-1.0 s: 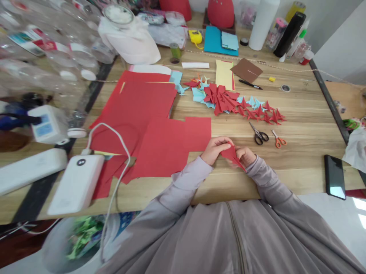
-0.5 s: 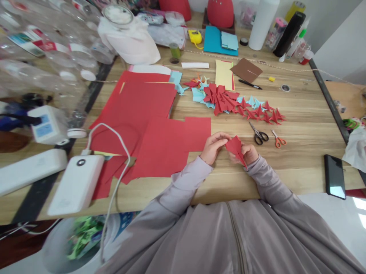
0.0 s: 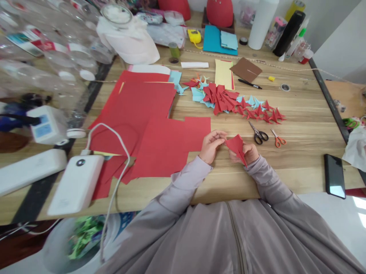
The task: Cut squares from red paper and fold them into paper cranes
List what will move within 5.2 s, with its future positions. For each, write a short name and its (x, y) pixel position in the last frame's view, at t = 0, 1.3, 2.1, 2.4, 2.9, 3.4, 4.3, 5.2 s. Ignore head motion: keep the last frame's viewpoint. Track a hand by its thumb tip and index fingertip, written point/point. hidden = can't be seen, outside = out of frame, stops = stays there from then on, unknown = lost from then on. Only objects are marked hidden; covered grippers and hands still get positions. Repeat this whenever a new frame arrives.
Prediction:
folded red paper piece: (236, 146) (242, 141) (233, 138) (232, 132) (221, 102) hidden hidden hidden
small red paper square: (197, 134) (197, 134) (197, 134) (197, 134) (197, 134) (197, 134) (200, 131) (237, 142)
left hand: (226, 140)/(226, 135) (230, 141)/(227, 139) (220, 133)/(218, 131) (215, 128)/(212, 125) (211, 127)/(209, 126) (214, 131)/(213, 130) (211, 141)/(202, 139) (228, 136)/(223, 129)
right hand: (242, 153)/(232, 148) (233, 143)/(236, 141) (237, 142)/(239, 142) (233, 136)/(236, 137) (212, 108)/(215, 106) (238, 134)/(239, 135) (234, 137)/(233, 138) (246, 133)/(241, 133)

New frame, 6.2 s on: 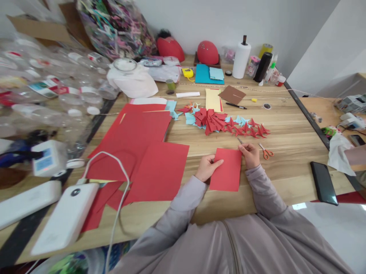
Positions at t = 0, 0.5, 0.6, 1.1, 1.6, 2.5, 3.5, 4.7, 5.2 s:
small red paper square: (226, 169) (224, 169) (224, 167) (220, 160) (224, 156) (223, 154) (218, 149) stops
black-handled scissors: (242, 144) (242, 144) (242, 144) (242, 144) (242, 144) (242, 144) (241, 145) (235, 156) (235, 156)
left hand: (226, 161)/(223, 162) (224, 160)/(222, 160) (223, 159)/(221, 159) (217, 153)/(215, 154) (214, 150)/(213, 155) (216, 152)/(214, 154) (212, 150)/(208, 147) (209, 149)/(205, 151) (209, 149)/(206, 150)
right hand: (238, 145)/(240, 148) (237, 146)/(239, 150) (238, 145)/(238, 150) (229, 154)/(231, 158) (234, 148)/(240, 155) (239, 145)/(238, 151) (241, 150)/(242, 142) (231, 158)/(229, 151) (231, 160)/(228, 150)

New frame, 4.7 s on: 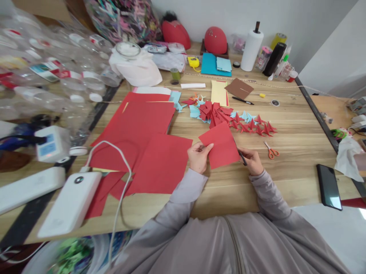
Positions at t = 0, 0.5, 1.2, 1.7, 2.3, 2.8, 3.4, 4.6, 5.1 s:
small red paper square: (220, 145) (220, 146) (220, 145) (220, 145) (221, 147) (223, 150) (224, 152) (226, 146) (225, 151)
black-handled scissors: (241, 155) (241, 155) (240, 152) (247, 146) (246, 146) (252, 145) (251, 148) stops
left hand: (213, 144)/(209, 146) (213, 144)/(210, 145) (213, 144)/(209, 146) (213, 145)/(209, 147) (214, 145)/(210, 147) (216, 147)/(213, 148) (219, 148)/(215, 150) (210, 147)/(209, 140) (218, 158)/(222, 159)
right hand: (236, 156)/(234, 148) (235, 158)/(233, 148) (236, 154)/(234, 146) (248, 150)/(248, 144) (250, 150)/(247, 145) (253, 151)/(250, 149) (244, 147)/(242, 147) (240, 151)/(235, 149) (239, 151)/(236, 150)

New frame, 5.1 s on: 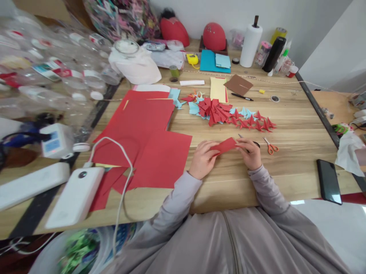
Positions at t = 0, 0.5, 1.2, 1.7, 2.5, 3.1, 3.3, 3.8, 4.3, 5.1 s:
small red paper square: (224, 146) (222, 155) (225, 154) (222, 151) (222, 152) (219, 145) (221, 152) (220, 149) (220, 148) (225, 156)
left hand: (217, 153)/(220, 154) (209, 162)/(217, 160) (219, 163)/(220, 163) (209, 158)/(216, 155) (213, 160)/(220, 159) (216, 159)/(215, 151) (216, 160)/(215, 155) (226, 172)/(225, 165) (221, 164)/(214, 170) (212, 166)/(218, 162)
right hand: (238, 147)/(235, 146) (234, 159)/(229, 160) (238, 157)/(232, 160) (235, 159)/(231, 158) (236, 157)/(230, 157) (229, 161)/(225, 152) (240, 151)/(237, 141) (225, 163)/(217, 159) (225, 161)/(225, 156) (237, 159)/(229, 159)

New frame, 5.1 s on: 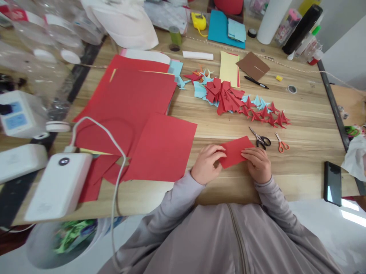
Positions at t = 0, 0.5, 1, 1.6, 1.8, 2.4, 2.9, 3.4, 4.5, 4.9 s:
small red paper square: (235, 151) (229, 152) (235, 146) (236, 139) stops
left hand: (219, 161)/(227, 157) (222, 152)/(218, 144) (216, 155)/(225, 146) (224, 140)/(224, 134) (227, 151)/(230, 142) (231, 159)/(227, 144) stops
right hand: (248, 156)/(239, 155) (231, 164)/(228, 159) (240, 156)/(233, 154) (237, 141)/(239, 148) (236, 141)/(239, 146) (238, 140)/(237, 139) (239, 139)/(236, 135) stops

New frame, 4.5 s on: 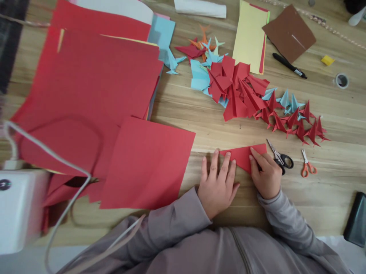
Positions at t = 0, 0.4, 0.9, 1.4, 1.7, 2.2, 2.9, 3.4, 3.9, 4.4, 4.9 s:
left hand: (239, 182)/(235, 161) (239, 183)/(236, 162) (238, 183)/(235, 162) (239, 183)/(236, 162) (240, 183)/(237, 162) (241, 182)/(235, 158) (245, 189)/(243, 163) (241, 182)/(240, 160) (233, 160)/(237, 148) (231, 163)/(235, 157) (232, 156)/(238, 148)
right hand: (252, 157)/(249, 149) (253, 157)/(249, 149) (252, 157)/(249, 149) (253, 157)/(250, 149) (254, 156)/(249, 149) (253, 154)/(248, 148) (251, 154)/(249, 145) (253, 153)/(250, 147) (250, 155)/(250, 153) (244, 161)/(244, 151) (232, 172)/(233, 158)

